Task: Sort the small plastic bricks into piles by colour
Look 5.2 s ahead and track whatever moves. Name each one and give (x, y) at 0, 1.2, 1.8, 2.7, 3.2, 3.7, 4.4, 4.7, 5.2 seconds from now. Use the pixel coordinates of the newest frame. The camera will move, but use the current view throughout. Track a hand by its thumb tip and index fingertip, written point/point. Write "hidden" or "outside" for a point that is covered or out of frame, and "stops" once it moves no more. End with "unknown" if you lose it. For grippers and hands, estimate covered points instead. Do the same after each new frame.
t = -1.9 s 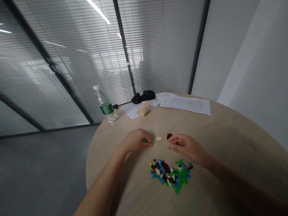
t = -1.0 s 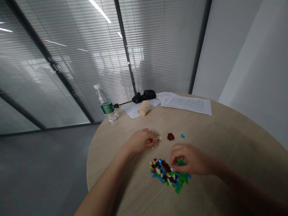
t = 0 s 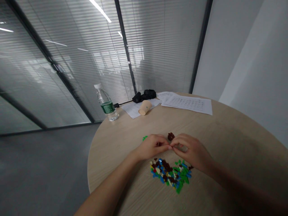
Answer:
small white brick: (171, 146) (155, 147) hidden hidden hidden hidden (155, 149) (155, 149) hidden
small brown brick: hidden hidden hidden hidden (164, 163) (169, 151) (172, 138) hidden hidden
left hand: (172, 148)/(169, 152) (154, 148)/(156, 148) (155, 150)/(158, 151) (157, 148)/(159, 150) (158, 147)/(159, 149) (159, 146)/(160, 148) (158, 144)/(159, 146) (157, 144)/(159, 147) (157, 147)/(160, 148)
right hand: (174, 146)/(172, 149) (173, 147)/(172, 150) (174, 151)/(172, 154) (166, 164)/(160, 161) (166, 163)/(161, 162) (171, 150)/(171, 152) (173, 137)/(173, 139) stops

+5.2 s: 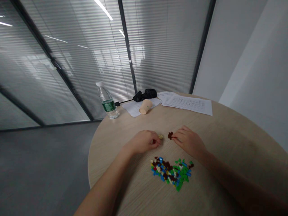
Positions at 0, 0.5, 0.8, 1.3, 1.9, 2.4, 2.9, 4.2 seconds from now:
small blue brick: (161, 159) (161, 159) (162, 159) (170, 143) (183, 134) stops
left hand: (158, 146)/(160, 147) (158, 158)/(163, 160) (159, 157)/(163, 159) (170, 144)/(169, 145) (164, 159)/(164, 158) (160, 159)/(163, 159) (160, 158)/(162, 160) (168, 143)/(172, 144)
right hand: (173, 138)/(173, 139) (174, 140)/(173, 143) (174, 141)/(173, 143) (170, 145)/(170, 144) (185, 135)/(184, 136) (184, 134)/(183, 135) (182, 135)/(181, 136) (187, 134)/(184, 133)

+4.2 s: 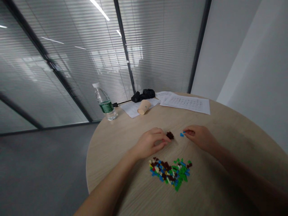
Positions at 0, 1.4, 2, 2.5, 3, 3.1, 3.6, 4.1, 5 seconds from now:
small blue brick: hidden hidden hidden hidden (161, 160) (161, 158) (161, 158) (167, 145) (182, 137)
left hand: (166, 143)/(170, 144) (157, 162)/(161, 162) (157, 161)/(160, 162) (157, 163)/(161, 163) (158, 161)/(161, 160) (158, 159)/(160, 160) (156, 156)/(159, 160) (165, 143)/(165, 145) (162, 161)/(164, 159)
right hand: (185, 133)/(183, 133) (181, 135)/(178, 135) (180, 135)/(177, 136) (180, 135)/(177, 136) (180, 136)/(177, 136) (180, 136)/(177, 136) (180, 135)/(177, 136) (167, 147)/(167, 148) (184, 137)/(185, 140)

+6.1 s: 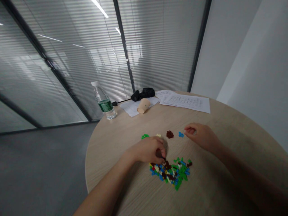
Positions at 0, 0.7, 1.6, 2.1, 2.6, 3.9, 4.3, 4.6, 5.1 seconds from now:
small brown brick: (165, 160) (165, 159) (169, 137) (169, 137) hidden hidden hidden hidden hidden
left hand: (163, 162)/(164, 160) (163, 162)/(165, 159) (165, 141)/(167, 137) (162, 137)/(164, 136) (162, 157)/(164, 157) (166, 141)/(169, 137) (165, 141)/(168, 139) (165, 141)/(168, 140) (165, 141)/(167, 141)
right hand: (186, 132)/(185, 132) (184, 134)/(182, 134) (173, 140)/(170, 139) (171, 140)/(170, 139) (172, 139)/(172, 141) (182, 132)/(181, 133) (185, 134)/(184, 137) (183, 133)/(183, 134) (182, 135)/(177, 135)

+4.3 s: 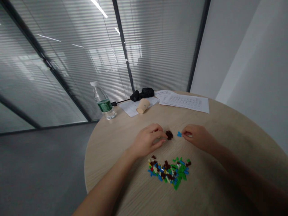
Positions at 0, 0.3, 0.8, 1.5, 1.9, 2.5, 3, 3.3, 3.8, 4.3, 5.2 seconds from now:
long brown brick: hidden hidden (166, 163) (166, 163) (167, 163) (166, 145) (173, 130) (170, 133) hidden hidden hidden
left hand: (164, 141)/(167, 139) (164, 141)/(167, 140) (164, 141)/(166, 141) (164, 159)/(168, 162) (166, 163)/(170, 165) (163, 143)/(164, 144) (161, 137)/(163, 136) (161, 138)/(163, 137) (163, 152)/(166, 153) (161, 149)/(161, 151) (156, 137)/(156, 138)
right hand: (184, 134)/(183, 137) (183, 133)/(182, 134) (181, 135)/(176, 135) (180, 135)/(178, 136) (178, 135)/(176, 136) (169, 147)/(166, 144) (175, 133)/(173, 134) (172, 134)/(171, 135) (174, 135)/(172, 136) (170, 164)/(169, 166) (173, 144)/(172, 146)

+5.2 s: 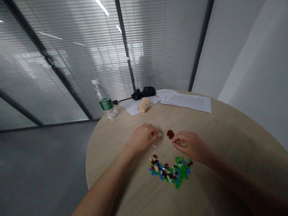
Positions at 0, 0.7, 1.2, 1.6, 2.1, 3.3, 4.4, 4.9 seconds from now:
small brown brick: (155, 156) (155, 156) (155, 156) (155, 156) (156, 155) (175, 132) (171, 132) (171, 132)
left hand: (157, 136)/(157, 137) (156, 143)/(157, 143) (154, 147)/(156, 147) (154, 153)/(157, 154) (153, 154)/(156, 156) (158, 135)/(160, 134) (162, 170)/(166, 165) (183, 179)/(182, 171)
right hand: (175, 144)/(173, 146) (174, 136)/(172, 137) (175, 136)/(173, 137) (175, 135)/(173, 135) (176, 134)/(175, 135) (175, 135)/(176, 134) (174, 134)/(173, 136) (177, 143)/(177, 146)

